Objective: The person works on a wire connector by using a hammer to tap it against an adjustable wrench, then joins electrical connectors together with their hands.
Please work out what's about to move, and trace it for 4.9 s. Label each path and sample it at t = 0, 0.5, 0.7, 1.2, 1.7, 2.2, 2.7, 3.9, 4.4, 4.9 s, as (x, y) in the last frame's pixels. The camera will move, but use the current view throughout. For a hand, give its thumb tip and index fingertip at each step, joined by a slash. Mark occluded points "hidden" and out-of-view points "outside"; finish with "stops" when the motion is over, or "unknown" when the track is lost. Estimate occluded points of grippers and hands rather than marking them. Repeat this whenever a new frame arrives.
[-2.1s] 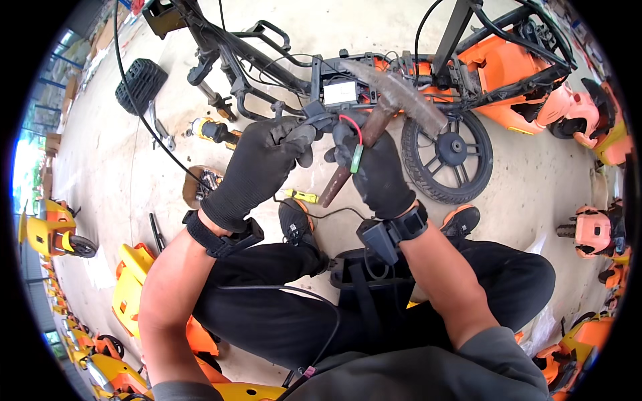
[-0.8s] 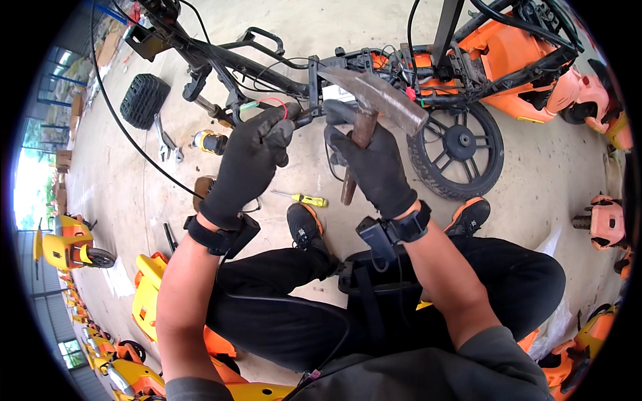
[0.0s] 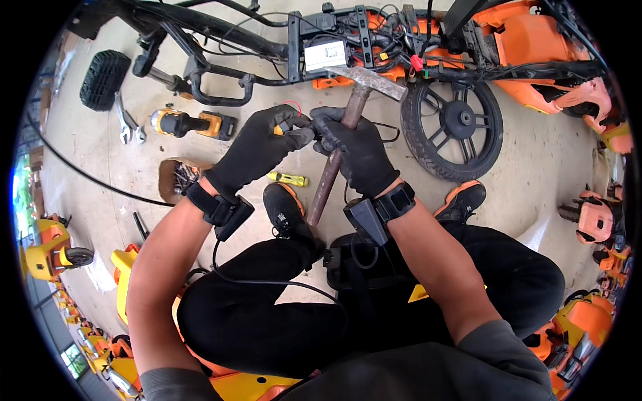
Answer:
rusty metal hammer: (351, 116) (366, 114) (368, 108) (388, 157) (361, 168) (257, 149) (353, 195) (369, 148) (364, 151) (364, 153)
black cable with connectors: (311, 125) (288, 138) (282, 140) (202, 88) (207, 37) (235, 101) (328, 111) (341, 141) (341, 153) (343, 146)
left hand: (306, 137)/(307, 124) (278, 149)/(276, 150) (270, 153)/(271, 152) (195, 112)/(214, 116) (128, 127)/(166, 100) (54, 162)/(95, 106) (323, 100)/(324, 112) (338, 138)/(339, 139) (341, 150)/(342, 151) (343, 143)/(340, 143)
right hand: (324, 122)/(316, 118) (362, 126)/(362, 109) (373, 111)/(367, 94) (387, 130)/(383, 131) (346, 177)/(348, 173) (236, 156)/(235, 154) (337, 194)/(340, 204) (363, 160)/(367, 156) (356, 160)/(356, 159) (357, 163)/(359, 163)

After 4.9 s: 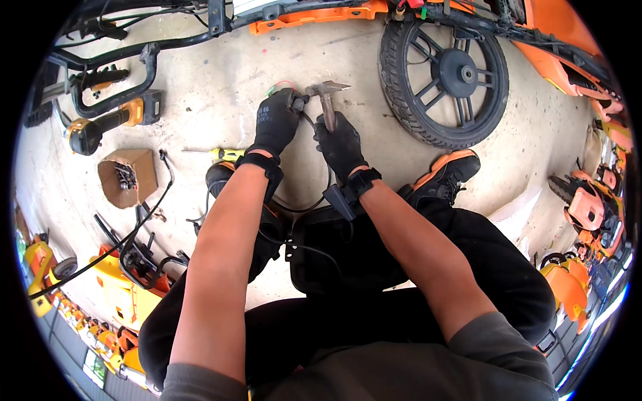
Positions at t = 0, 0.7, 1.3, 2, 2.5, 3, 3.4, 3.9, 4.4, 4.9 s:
rusty metal hammer: (328, 110) (327, 104) (321, 104) (322, 108) (332, 108) (330, 104) (325, 114) (322, 107) (318, 107) (342, 81)
black cable with connectors: (299, 103) (296, 104) (296, 110) (297, 107) (298, 106) (298, 103) (299, 107) (300, 104) (299, 106) (323, 105)
left hand: (299, 99)/(296, 99) (296, 102)/(288, 101) (291, 112)/(289, 106) (294, 104)/(296, 107) (297, 100)/(302, 109) (297, 99)/(299, 107) (294, 102)/(300, 109) (294, 102)/(299, 108) (294, 101)/(301, 106) (318, 105)/(316, 95)
right hand: (319, 124)/(323, 123) (323, 120)/(335, 120) (318, 120)/(332, 118) (318, 125)/(332, 124) (322, 126)/(335, 124) (324, 121)/(336, 120) (320, 129)/(332, 129) (321, 125)/(333, 120) (319, 123)/(332, 116) (330, 92)/(329, 103)

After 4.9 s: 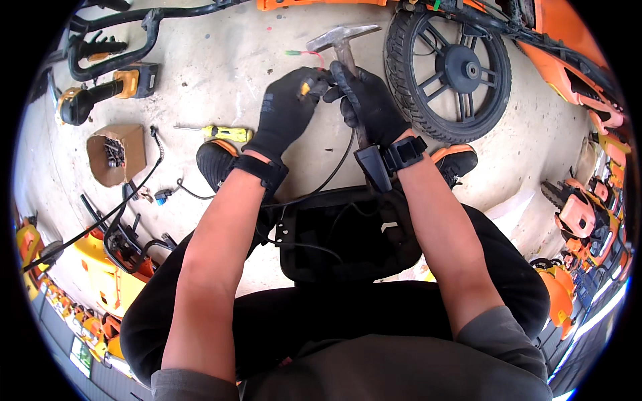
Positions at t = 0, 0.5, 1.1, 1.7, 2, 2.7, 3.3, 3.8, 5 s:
rusty metal hammer: (347, 62) (314, 53) (339, 77) (333, 95) (334, 93) (334, 97) (336, 97) (332, 98) (367, 127)
black cable with connectors: (325, 85) (307, 75) (288, 78) (305, 78) (304, 77) (305, 75) (308, 77) (304, 79) (268, 67)
left hand: (320, 85)/(318, 76) (295, 92)/(305, 92) (286, 82)/(295, 85) (299, 81)/(293, 83) (304, 88)/(293, 91) (297, 86)/(293, 87) (300, 85)/(293, 86) (305, 86)/(291, 89) (258, 69)/(262, 80)
right hand: (335, 72)/(332, 84) (317, 86)/(307, 66) (336, 90)/(345, 86) (330, 109)/(340, 107) (333, 109)/(343, 106) (334, 113)/(344, 110) (340, 116)/(350, 111) (333, 115)/(344, 110) (358, 121)/(370, 117)

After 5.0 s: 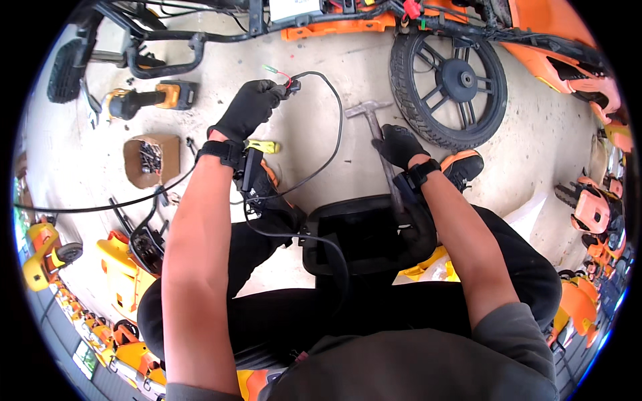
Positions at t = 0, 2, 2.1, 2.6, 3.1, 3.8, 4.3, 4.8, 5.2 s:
black cable with connectors: (291, 87) (494, 290) (502, 385) outside hidden (563, 321) (568, 325) hidden outside
right hand: (370, 134)/(381, 131) (508, 243)/(406, 42) unknown

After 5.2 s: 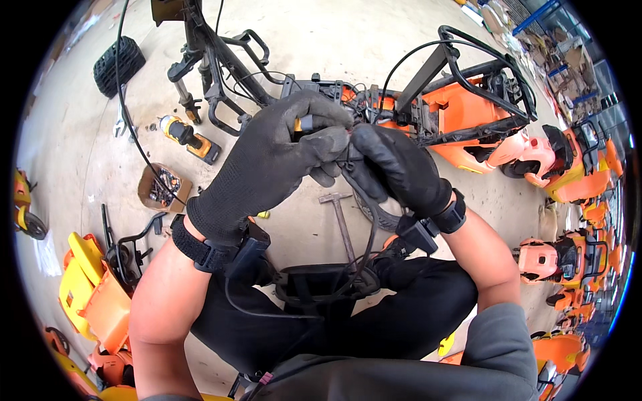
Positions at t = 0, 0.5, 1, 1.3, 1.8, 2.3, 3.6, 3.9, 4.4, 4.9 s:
black cable with connectors: (351, 150) (335, 122) (314, 116) (330, 155) (331, 146) (342, 152) (316, 244) (313, 211) (264, 161) (261, 157)
left hand: (346, 134)/(345, 123) (317, 107)/(316, 111) (324, 127)/(332, 128) (346, 171)/(347, 158) (329, 167)/(331, 161) (335, 168)/(332, 153) (363, 104)/(352, 95) (210, 191)/(205, 166) (101, 173)/(101, 180) (121, 148)/(116, 153)
right hand: (362, 143)/(343, 150) (336, 159)/(338, 167) (369, 142)/(365, 114) (359, 150)/(337, 132) (346, 137)/(332, 134) (342, 154)/(332, 149) (300, 152)/(299, 146) (319, 189)/(319, 191) (307, 195)/(314, 180) (242, 193)/(245, 183)

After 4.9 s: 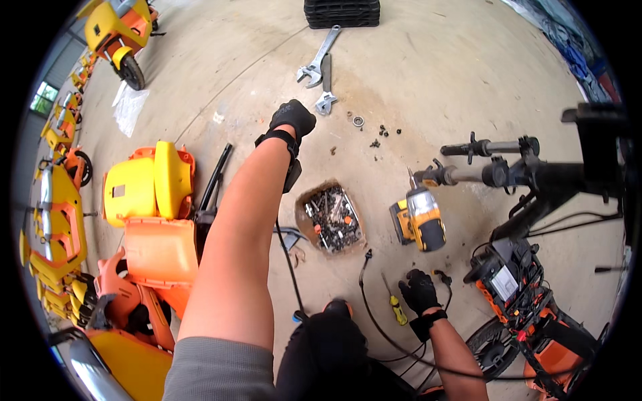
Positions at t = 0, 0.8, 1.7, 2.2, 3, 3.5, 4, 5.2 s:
large silver adjustable wrench: (319, 58) (325, 57) (300, 123) (299, 122) (282, 262) (355, 321) (421, 365) (409, 301)
left hand: (309, 118)/(295, 113) (332, 91)/(314, 73) (316, 145)/(290, 136) (304, 139)/(291, 136) (294, 263)/(287, 267) (350, 307)/(347, 309) (392, 333)/(390, 329) (430, 273)/(445, 262)
right hand: (400, 285)/(409, 276) (369, 276)/(394, 264) (374, 266)/(393, 258) (377, 273)/(402, 254) (404, 319)/(403, 312) (385, 333)/(377, 332) (452, 366)/(453, 358) (442, 316)/(443, 316)

